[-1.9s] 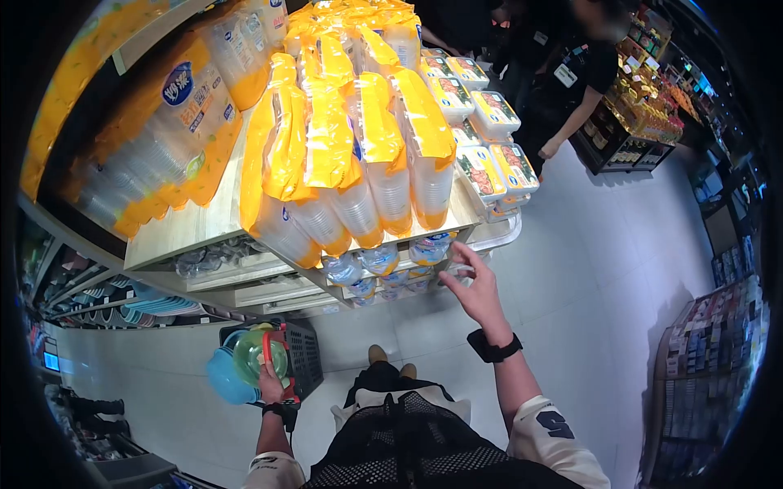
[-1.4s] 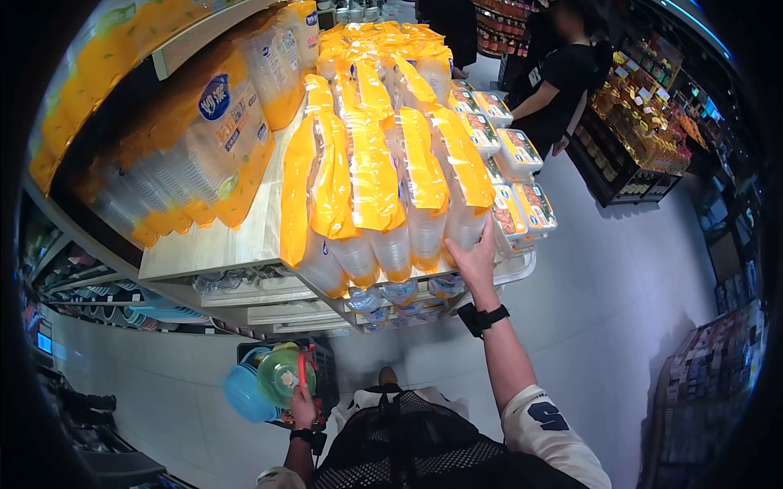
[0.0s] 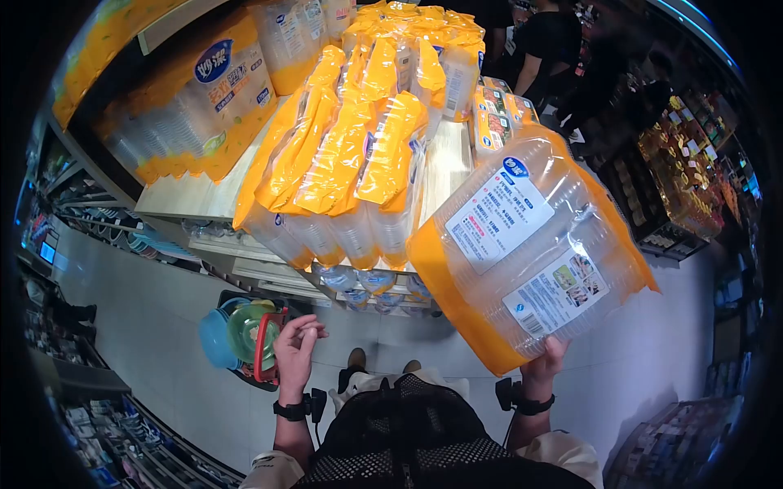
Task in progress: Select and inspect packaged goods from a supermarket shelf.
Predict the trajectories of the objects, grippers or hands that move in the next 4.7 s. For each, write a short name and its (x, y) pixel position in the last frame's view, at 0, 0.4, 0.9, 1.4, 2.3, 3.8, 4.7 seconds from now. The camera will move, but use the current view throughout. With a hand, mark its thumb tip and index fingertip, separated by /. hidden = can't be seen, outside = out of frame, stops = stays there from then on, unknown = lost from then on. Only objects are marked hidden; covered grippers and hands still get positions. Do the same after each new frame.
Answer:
orange pack of clear plastic cups: (532, 248) (511, 286) (439, 325) (413, 333) (417, 333) (400, 314) (407, 331)
left hand: (313, 322)/(314, 309) (362, 316)/(365, 293) (377, 359)/(380, 329) (346, 362)/(355, 336) (339, 341)/(346, 312) (335, 336)/(339, 312) (345, 346)/(352, 322)
right hand: (548, 339)/(557, 296) (551, 351)/(543, 312) (499, 359)/(482, 329) (469, 365)/(464, 332) (477, 367)/(470, 333) (463, 360)/(474, 323) (480, 348)/(462, 335)

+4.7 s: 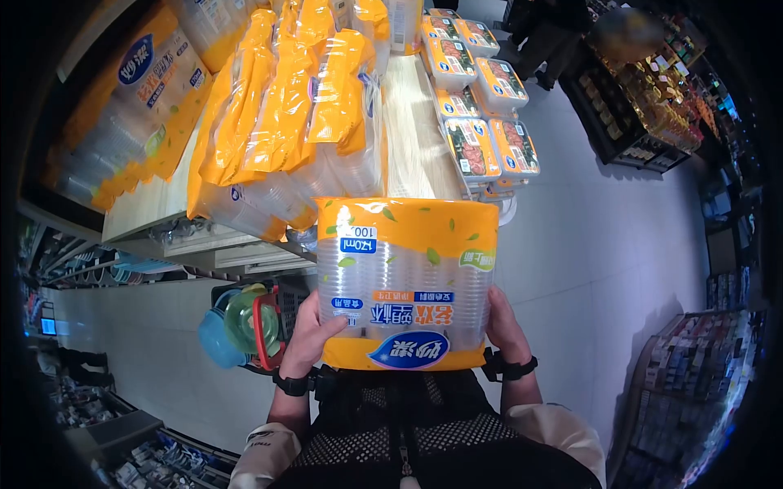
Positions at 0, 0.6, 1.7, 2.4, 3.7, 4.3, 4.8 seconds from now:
orange pack of clear plastic cups: (406, 281) (404, 283) (417, 228) (395, 281) (383, 243) (354, 216) (384, 193)
left hand: (343, 313)/(345, 284) (332, 305)/(342, 283) (383, 312)/(376, 274) (349, 327)/(345, 282) (336, 316)/(379, 306) (348, 289)/(383, 277) (424, 309)/(420, 267)
right hand: (488, 284)/(465, 273) (471, 309)/(461, 277) (448, 328)/(439, 285) (494, 285)/(490, 232) (480, 268)/(445, 253) (408, 327)/(444, 252) (393, 300)/(430, 242)

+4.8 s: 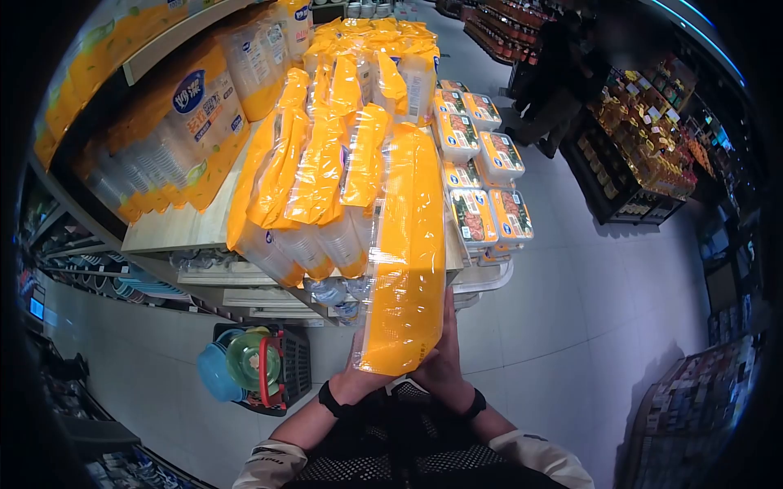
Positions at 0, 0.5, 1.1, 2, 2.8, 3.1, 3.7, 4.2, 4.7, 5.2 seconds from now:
orange pack of clear plastic cups: (401, 251) (450, 226) (418, 172) (416, 175) stops
pack of clear food containers with orange label: (510, 216) (510, 216) (510, 216) (510, 216) (510, 216) (510, 216) (510, 216) (514, 214) (512, 213) (528, 219)
left hand: (427, 349)/(425, 313) (414, 356)/(391, 292) (380, 370)/(362, 322) (386, 386)/(379, 346) (361, 378)/(352, 357) (354, 401)/(344, 395) (362, 408)/(366, 407) (358, 413)/(356, 410) (356, 407)/(353, 407) (366, 384)/(362, 384)
right hand: (399, 343)/(434, 293) (404, 323)/(416, 296) (398, 253)/(433, 211) (399, 255)/(439, 209) (485, 298)/(480, 297) (515, 268)/(507, 270) (518, 229)/(507, 247) (515, 230)/(507, 241) (514, 227)/(505, 240) (529, 236)/(521, 248)

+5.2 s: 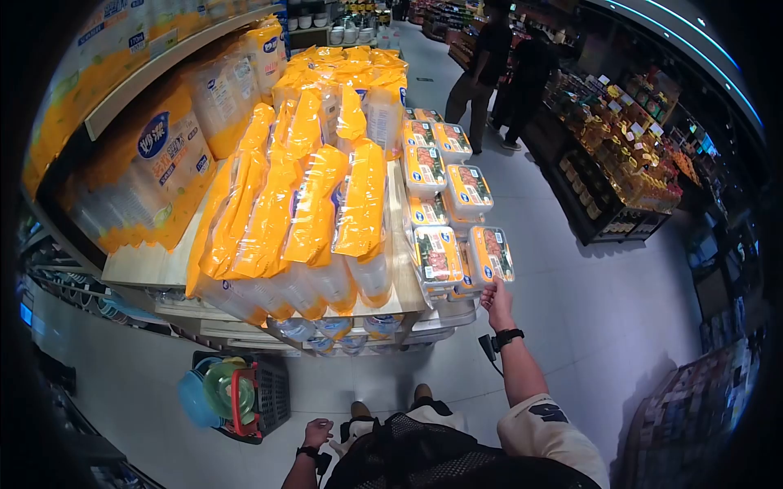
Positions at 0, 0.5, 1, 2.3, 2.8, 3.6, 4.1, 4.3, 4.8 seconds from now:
pack of clear food containers with orange label: (492, 256) (506, 274) (507, 292) (501, 291) (498, 298) (517, 304) (522, 294) (522, 293) (517, 302)
left hand: (333, 417)/(329, 415) (455, 376)/(452, 351) (635, 428)/(657, 417) (624, 441)/(650, 429) (607, 476)/(634, 461) (493, 322)/(477, 291) (475, 317)/(466, 301) (479, 318)/(470, 302) (482, 324)/(465, 303)
right hand: (494, 273)/(486, 285) (512, 301)/(503, 311) (516, 318)/(505, 322) (513, 319)/(504, 320) (512, 327)/(504, 327) (529, 327)/(529, 317) (538, 314)/(544, 297) (539, 314)/(545, 296) (547, 315)/(541, 298)

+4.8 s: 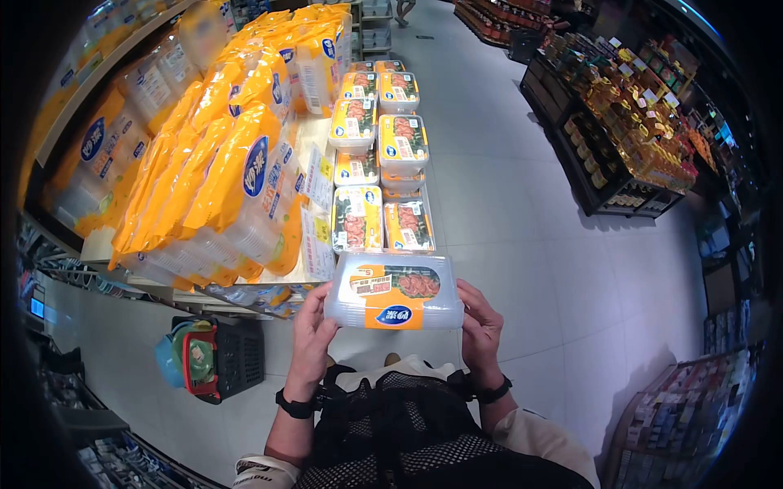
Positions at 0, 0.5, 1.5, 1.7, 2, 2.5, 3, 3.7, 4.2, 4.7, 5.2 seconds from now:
pack of clear food containers with orange label: (394, 291) (394, 293) (398, 296) (399, 300) (401, 304) (397, 307) (394, 303) (385, 312) (388, 311) (394, 320) (397, 338)
left hand: (336, 314)/(337, 282) (341, 322)/(336, 280) (345, 325)/(342, 282) (356, 331)/(351, 287) (361, 333)/(357, 293) (361, 340)/(352, 298) (367, 347)/(338, 285) (351, 339)/(340, 292) (354, 335)/(326, 281) (368, 354)/(330, 282) (364, 359)/(341, 300)
right hand: (460, 310)/(453, 286) (466, 302)/(447, 275) (467, 300)/(448, 271) (473, 306)/(458, 268) (475, 313)/(464, 269) (470, 311)/(461, 269) (461, 302)/(434, 290) (444, 322)/(428, 297) (452, 307)/(432, 289) (453, 304)/(431, 287) (464, 308)/(425, 290)

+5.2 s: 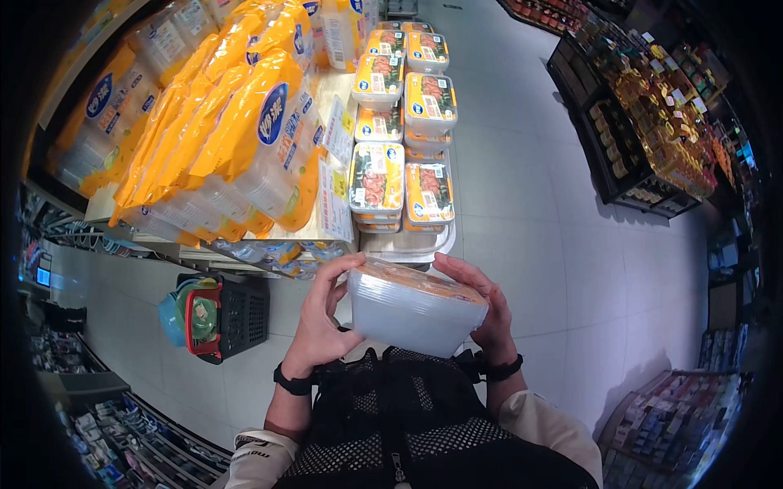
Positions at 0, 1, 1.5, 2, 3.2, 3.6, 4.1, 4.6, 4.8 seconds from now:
pack of clear food containers with orange label: (416, 306) (406, 277) (414, 276) (454, 194) (426, 178) stops
pack of clear food containers with orange label: (431, 99) (431, 99) (431, 99) (431, 99) (431, 99) (431, 99) (428, 99) (451, 123) (426, 221)
left hand: (377, 326)/(358, 260) (380, 306)/(347, 242) (387, 297)/(359, 238) (385, 316)/(384, 270) (378, 326)/(375, 285) (370, 329)/(366, 288) (358, 331)/(351, 289) (362, 316)/(348, 267) (362, 310)/(323, 239)
right hand: (489, 278)/(447, 255) (443, 304)/(451, 255) (443, 289)/(436, 267) (472, 204)/(464, 200) (461, 177)/(466, 171) (454, 119)/(455, 122) (447, 109)/(443, 119) (485, 160)/(471, 158) (471, 252)/(452, 253)

